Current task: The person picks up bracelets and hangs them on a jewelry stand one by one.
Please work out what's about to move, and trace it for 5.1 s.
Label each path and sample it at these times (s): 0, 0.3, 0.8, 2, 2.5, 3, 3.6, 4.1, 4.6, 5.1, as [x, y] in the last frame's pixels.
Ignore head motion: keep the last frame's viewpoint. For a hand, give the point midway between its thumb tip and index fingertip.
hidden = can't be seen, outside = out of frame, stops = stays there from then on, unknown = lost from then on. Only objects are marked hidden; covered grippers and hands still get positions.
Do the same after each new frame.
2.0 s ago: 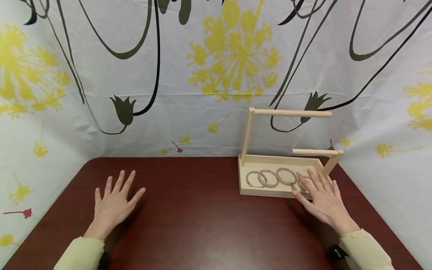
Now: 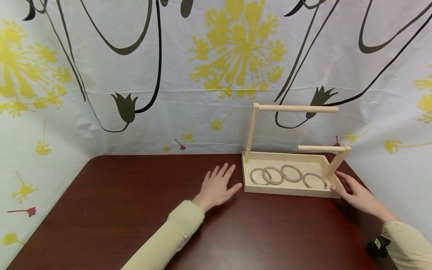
wooden jewelry stand with tray: [288, 161] [288, 161] [288, 161] [273, 164] [263, 166] [252, 167] [240, 167] [231, 167] [226, 166] [224, 166]
translucent gray bangle bracelet: [291, 173] [291, 173] [291, 173] [276, 177] [266, 178] [255, 180] [244, 181] [236, 180] [230, 178] [229, 178]
translucent gray bangle bracelet: [273, 175] [273, 175] [273, 175] [258, 179] [247, 182] [236, 183] [225, 184] [216, 184] [211, 183] [210, 182]
left hand: [242, 174] [251, 174] [254, 176] [237, 180] [225, 183] [213, 185] [200, 186] [190, 187] [185, 186] [184, 185]
right hand: [338, 179] [337, 180] [341, 180] [326, 185] [314, 186] [303, 186] [290, 186] [281, 186] [275, 183] [274, 183]

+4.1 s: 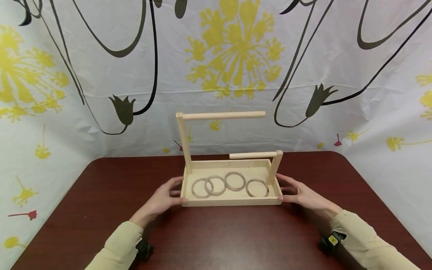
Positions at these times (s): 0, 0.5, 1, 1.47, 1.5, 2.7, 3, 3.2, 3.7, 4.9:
right hand: [281, 186] [275, 183] [273, 183] [280, 185] [280, 185] [257, 189] [252, 188] [250, 186] [240, 186] [225, 179]

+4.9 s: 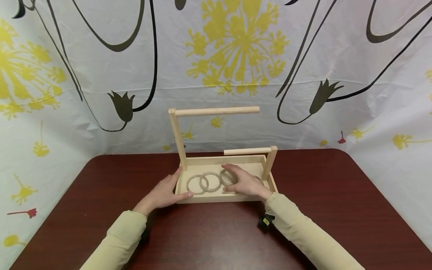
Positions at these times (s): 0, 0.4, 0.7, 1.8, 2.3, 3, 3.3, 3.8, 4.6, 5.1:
translucent gray bangle bracelet: [229, 177] [229, 177] [229, 177] [223, 182] [227, 183] [249, 182] [257, 181] [265, 170] [269, 137] [262, 116]
right hand: [227, 177] [228, 175] [228, 175] [221, 182] [225, 182] [247, 181] [256, 180] [266, 170] [270, 136] [263, 117]

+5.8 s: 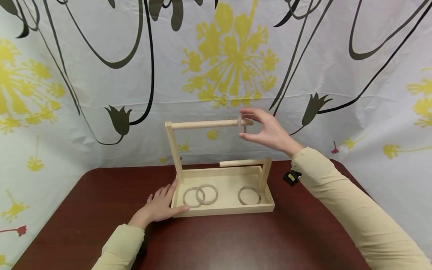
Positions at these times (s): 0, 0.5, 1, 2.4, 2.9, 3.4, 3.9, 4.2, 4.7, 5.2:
translucent gray bangle bracelet: [242, 124] [231, 127] [223, 129] [187, 131] [180, 132] stops
right hand: [244, 123] [233, 126] [224, 127] [189, 127] [183, 128] [187, 129] [198, 143] [205, 158] [208, 182] [208, 194]

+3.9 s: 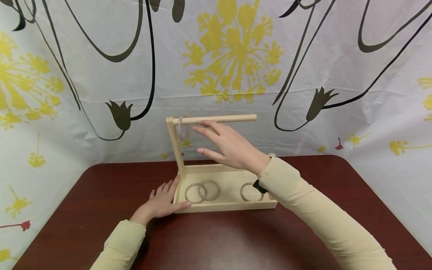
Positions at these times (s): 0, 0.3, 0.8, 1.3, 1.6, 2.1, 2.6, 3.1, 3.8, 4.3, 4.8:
right hand: [200, 139] [207, 154] [210, 179] [210, 191] [209, 191] [207, 191] [206, 188] [206, 185] [207, 188] stops

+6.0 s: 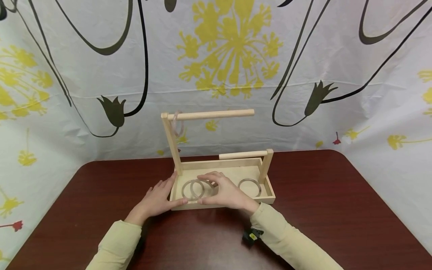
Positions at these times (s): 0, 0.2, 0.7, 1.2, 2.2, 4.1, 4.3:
translucent gray bangle bracelet: [201, 189] [201, 190] [208, 186] [217, 180] [236, 158] [255, 117] [251, 117]
right hand: [201, 189] [201, 190] [206, 185] [217, 180] [236, 158] [256, 114] [253, 114]

